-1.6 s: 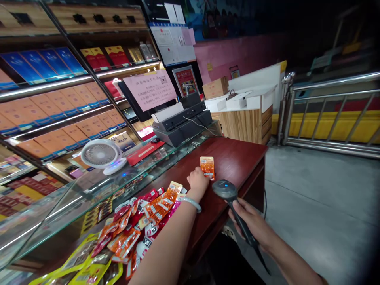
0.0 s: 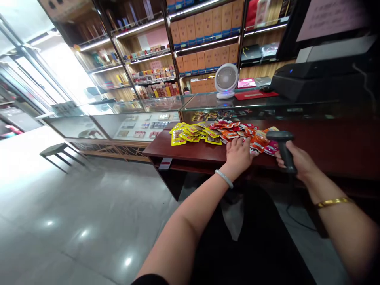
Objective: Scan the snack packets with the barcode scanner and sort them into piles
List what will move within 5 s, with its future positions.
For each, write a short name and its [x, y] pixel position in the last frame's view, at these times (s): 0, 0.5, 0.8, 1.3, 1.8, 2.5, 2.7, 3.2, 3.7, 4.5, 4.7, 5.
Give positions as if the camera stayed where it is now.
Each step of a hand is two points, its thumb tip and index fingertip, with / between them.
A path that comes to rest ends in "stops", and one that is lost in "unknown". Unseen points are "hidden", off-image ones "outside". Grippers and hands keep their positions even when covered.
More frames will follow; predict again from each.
gray barcode scanner: [283, 146] [279, 146] [277, 141] [276, 141] [326, 136] [338, 133] [335, 139] [338, 144] [341, 146] [323, 147] [315, 144] [317, 146]
orange snack packet: hidden hidden hidden [273, 131] [273, 131] [282, 118] [276, 119] [301, 132] [327, 130] stops
left hand: [258, 153]/[250, 138] [258, 163]/[247, 148] [255, 159]/[248, 144] [252, 164]/[250, 146] [268, 122]/[263, 123] [278, 121]/[273, 116] [272, 119]/[269, 117] [299, 129]/[291, 129] [285, 128]/[288, 120] [279, 122]/[275, 122] [284, 120]/[282, 121] [286, 124]/[284, 123]
right hand: [286, 141]/[281, 150] [280, 143]/[277, 150] [278, 140]/[273, 146] [280, 139]/[274, 145] [316, 136]/[312, 138] [329, 130]/[319, 138] [329, 137]/[319, 142] [335, 140]/[321, 144] [338, 143]/[325, 146] [319, 145]/[310, 151] [312, 144]/[304, 152] [314, 145]/[305, 150]

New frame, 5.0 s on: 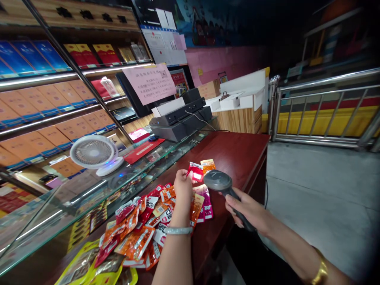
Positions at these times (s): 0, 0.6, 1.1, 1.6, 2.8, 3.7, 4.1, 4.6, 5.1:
gray barcode scanner: [226, 190] [231, 187] [236, 182] [236, 186] [225, 189] [231, 192] [226, 200] [236, 185] [236, 188]
orange snack packet: [197, 206] [197, 206] [197, 206] [197, 206] [196, 180] [225, 165] stops
red and white snack packet: [195, 173] [202, 161] stops
magenta snack packet: [202, 202] [202, 202] [202, 202] [202, 202] [202, 202] [202, 202] [196, 200] [207, 174] [212, 166]
left hand: [190, 173]/[189, 172] [207, 182]/[205, 173] [215, 183]/[211, 175] [202, 178]/[202, 175] [200, 194]/[192, 186] [203, 214]/[187, 217] [200, 215]/[188, 211] [205, 185]/[202, 180] [204, 201]/[189, 202]
right hand: [225, 195]/[223, 198] [231, 190]/[232, 196] [235, 186]/[233, 190] [237, 191]/[235, 197] [227, 192]/[226, 199] [233, 195]/[232, 202] [227, 204]/[227, 210] [238, 188]/[238, 196] [237, 189]/[235, 197]

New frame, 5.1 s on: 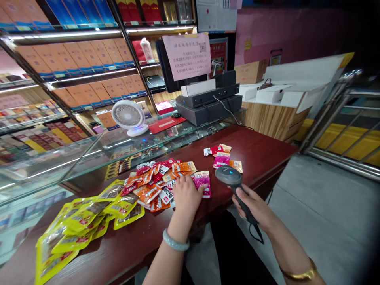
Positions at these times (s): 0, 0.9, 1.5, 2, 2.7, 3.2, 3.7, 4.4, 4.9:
gray barcode scanner: [235, 186] [227, 191] [234, 186] [225, 190] [228, 188] [233, 186] [225, 188] [226, 186] [217, 184]
magenta snack packet: [202, 184] [204, 179] [213, 161] [228, 162] stops
orange snack packet: [185, 168] [185, 168] [185, 168] [187, 165] [202, 170] [213, 158] [217, 157] stops
left hand: [204, 185]/[192, 181] [205, 190]/[195, 184] [213, 163]/[206, 160] [185, 168]/[179, 162] [199, 171]/[194, 168] [210, 162]/[206, 154] [198, 176]/[197, 166] [203, 169]/[200, 159] [187, 174]/[183, 165]
right hand: [236, 188]/[232, 192] [229, 194]/[227, 199] [235, 190]/[234, 195] [226, 193]/[222, 193] [229, 190]/[224, 192] [234, 188]/[229, 191] [225, 190]/[222, 193] [228, 186]/[223, 187] [217, 188]/[215, 190]

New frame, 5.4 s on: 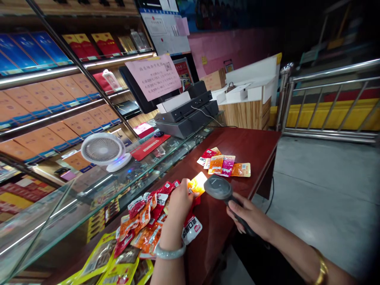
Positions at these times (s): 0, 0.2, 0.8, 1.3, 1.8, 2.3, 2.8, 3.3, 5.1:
orange snack packet: [197, 184] [197, 182] [207, 176] [207, 176] [207, 176] [207, 176] [207, 176] hidden hidden
orange snack packet: hidden hidden hidden [186, 190] [193, 181] [191, 179] [203, 176] [203, 176] hidden
red and white snack packet: hidden hidden [192, 202] [192, 202] [192, 202] [192, 202] [193, 196] [194, 197] [203, 175]
left hand: [194, 194]/[189, 183] [197, 190]/[191, 180] [193, 193]/[194, 183] [185, 195]/[176, 188] [189, 181]/[187, 177] [188, 180]/[186, 175] [191, 195]/[189, 186] [195, 197]/[185, 193] [201, 195]/[199, 174]
right hand: [228, 201]/[225, 205] [228, 201]/[226, 205] [228, 202]/[227, 207] [227, 202]/[227, 207] [227, 206]/[223, 206] [226, 209]/[223, 208] [227, 207]/[225, 210] [227, 206]/[224, 209] [230, 202]/[227, 208]

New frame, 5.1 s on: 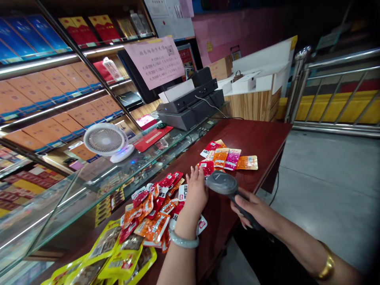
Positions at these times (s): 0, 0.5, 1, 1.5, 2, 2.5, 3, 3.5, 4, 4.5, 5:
gray barcode scanner: [230, 193] [230, 191] [236, 186] [231, 191] [230, 192] [231, 193] [230, 192] [228, 195] [223, 194] [225, 194] [223, 198]
red and white snack packet: [205, 168] [217, 158] stops
red and white snack packet: hidden hidden [200, 187] [195, 187] [195, 186] [203, 175] [203, 175] [203, 175] hidden hidden hidden
red and white snack packet: hidden hidden hidden hidden hidden [187, 209] [192, 198] [194, 187] [197, 181] [202, 176] [202, 176]
left hand: [203, 187]/[202, 167] [210, 184]/[212, 171] [203, 175]/[202, 164] [190, 194]/[184, 186] [191, 190]/[186, 183] [186, 197]/[185, 188] [190, 196]/[184, 191] [196, 191]/[187, 175] [199, 192]/[195, 177] [195, 192]/[188, 173] [191, 202]/[186, 197]
right hand: [234, 196]/[231, 201] [235, 194]/[230, 198] [242, 187]/[233, 193] [235, 192]/[231, 198] [233, 195]/[229, 200] [233, 195]/[230, 200] [233, 195]/[231, 201] [230, 201]/[228, 204] [225, 197]/[222, 202] [228, 198]/[226, 202] [226, 204]/[228, 209]

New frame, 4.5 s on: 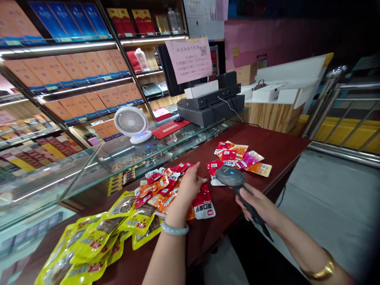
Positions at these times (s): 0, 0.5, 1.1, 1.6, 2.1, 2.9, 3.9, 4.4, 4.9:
gray barcode scanner: [236, 186] [234, 189] [229, 193] [229, 193] [237, 189] [240, 175] [228, 184] [227, 173] [235, 171]
red and white snack packet: [203, 203] [203, 201] [217, 197] [215, 193] [215, 193] hidden hidden hidden hidden
red and white snack packet: hidden hidden hidden hidden [184, 168] [184, 168] [186, 171] [200, 168] [215, 156]
left hand: [206, 181]/[202, 164] [200, 190]/[196, 185] [205, 187]/[205, 178] [200, 181]/[203, 174] [205, 174]/[203, 170] [233, 179]/[225, 158] [187, 183]/[177, 168] [198, 177]/[194, 163] [216, 164]/[211, 156]
right hand: [240, 189]/[236, 194] [237, 194]/[237, 200] [230, 199]/[228, 201] [231, 198]/[228, 200] [239, 193]/[235, 196] [244, 178]/[240, 184] [229, 188]/[227, 192] [229, 176]/[226, 180] [237, 174]/[234, 177]

